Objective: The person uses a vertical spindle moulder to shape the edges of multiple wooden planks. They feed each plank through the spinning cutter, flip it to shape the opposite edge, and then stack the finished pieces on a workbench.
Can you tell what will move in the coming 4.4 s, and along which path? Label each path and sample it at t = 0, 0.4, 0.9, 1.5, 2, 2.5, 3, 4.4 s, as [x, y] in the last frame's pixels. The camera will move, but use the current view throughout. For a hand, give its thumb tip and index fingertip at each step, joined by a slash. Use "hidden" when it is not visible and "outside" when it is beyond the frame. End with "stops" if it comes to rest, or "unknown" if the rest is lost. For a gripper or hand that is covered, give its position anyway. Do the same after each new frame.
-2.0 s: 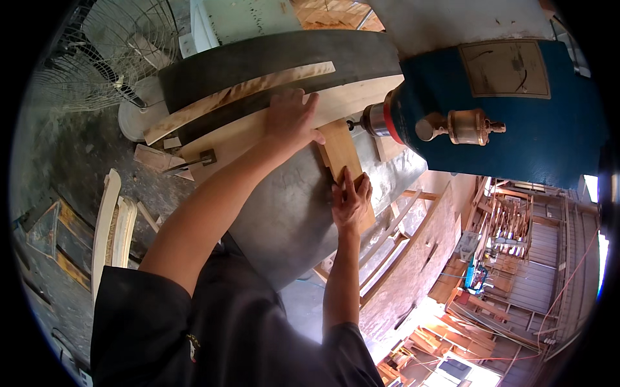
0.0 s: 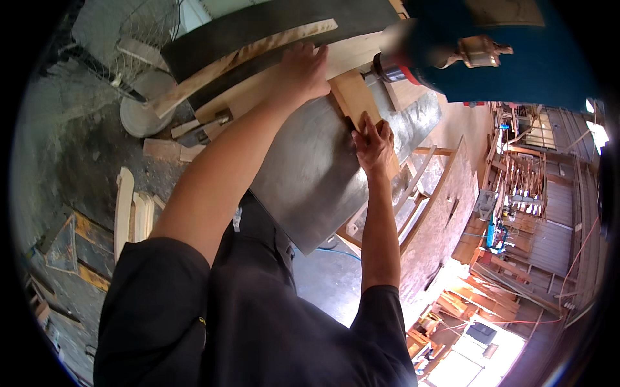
wooden plank with a routed recess: [362, 116] [353, 158] [363, 207] [380, 227] [422, 242] [396, 240] [371, 233] [330, 286]
left hand: [321, 79]/[321, 52] [332, 158]/[323, 131] [315, 201]/[326, 167] [371, 263]/[402, 223] [386, 263]/[418, 250] [386, 260]/[404, 213] [390, 227]/[387, 225] [309, 293]/[343, 271]
right hand: [353, 135]/[364, 115] [346, 195]/[361, 169] [364, 221]/[372, 220] [351, 227]/[398, 227] [364, 257]/[396, 232] [389, 260]/[404, 223] [389, 235]/[376, 219] [342, 286]/[360, 273]

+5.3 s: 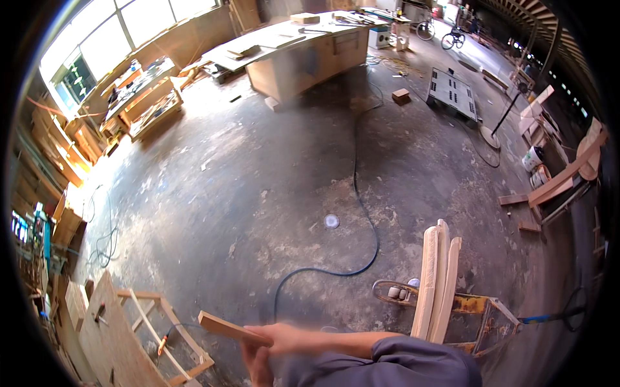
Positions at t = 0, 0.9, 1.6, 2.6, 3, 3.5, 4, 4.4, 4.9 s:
wooden plank with a routed recess: [237, 332] [272, 146] [301, 70] [293, 42] [292, 35] [286, 36] [283, 36] [286, 35] [285, 28]
rubber mallet with wooden handle: hidden [311, 31] [311, 31] [311, 31] [311, 31] [311, 31] [311, 36] [324, 35] [322, 29]
left hand: [263, 347]/[251, 331] [293, 166]/[283, 153] [312, 76]/[308, 75] [306, 44]/[300, 46] [301, 36]/[298, 39] [284, 35]/[284, 37] [281, 35]/[282, 36] [284, 34]/[285, 35] [290, 27]/[286, 29]
right hand: [267, 350]/[243, 326] [280, 158]/[279, 136] [307, 73]/[306, 63] [304, 41]/[296, 36] [304, 33]/[296, 32] [313, 33]/[314, 32] [319, 37]/[319, 35] [331, 34]/[330, 33] [325, 29]/[323, 27]

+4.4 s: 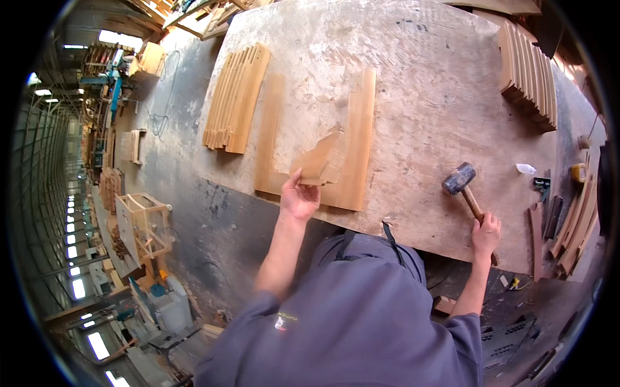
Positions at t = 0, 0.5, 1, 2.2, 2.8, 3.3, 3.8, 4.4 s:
wooden plank with a routed recess: [317, 160] [302, 158] [383, 185] [397, 155] stops
left hand: [297, 170]/[308, 166] [317, 173]/[313, 159] [382, 185]/[385, 169] [387, 173]/[386, 161] [376, 159]/[372, 152] [376, 153]/[374, 145] stops
right hand: [477, 221]/[484, 216] [473, 214]/[484, 201] [409, 197]/[412, 168] [501, 132]/[512, 127] [451, 111]/[453, 110] [450, 173]/[453, 169] [447, 196]/[449, 195] [447, 198]/[449, 197]

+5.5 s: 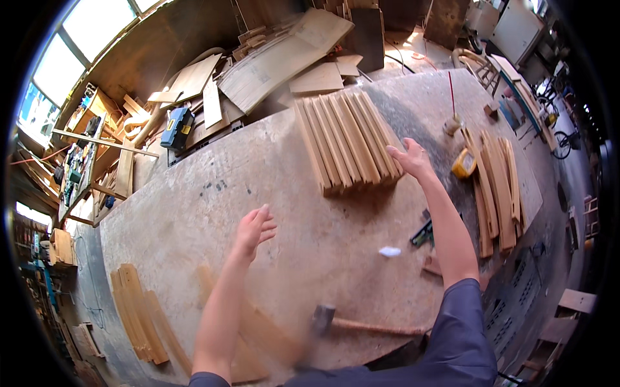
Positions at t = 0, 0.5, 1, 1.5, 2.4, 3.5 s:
stack of short wide wooden planks: [349, 141] [334, 156] [284, 170] [296, 186] [286, 176] [309, 188]
left hand: [265, 206]/[269, 211] [313, 159]/[297, 159] [274, 222]/[255, 207] [276, 227]/[256, 212] [267, 218]/[258, 208] [265, 308]/[233, 305]
right hand: [391, 148]/[407, 140] [357, 147]/[368, 147] [324, 184]/[329, 159] [324, 192]/[326, 177] [325, 181]/[329, 162] [375, 170]/[372, 164]

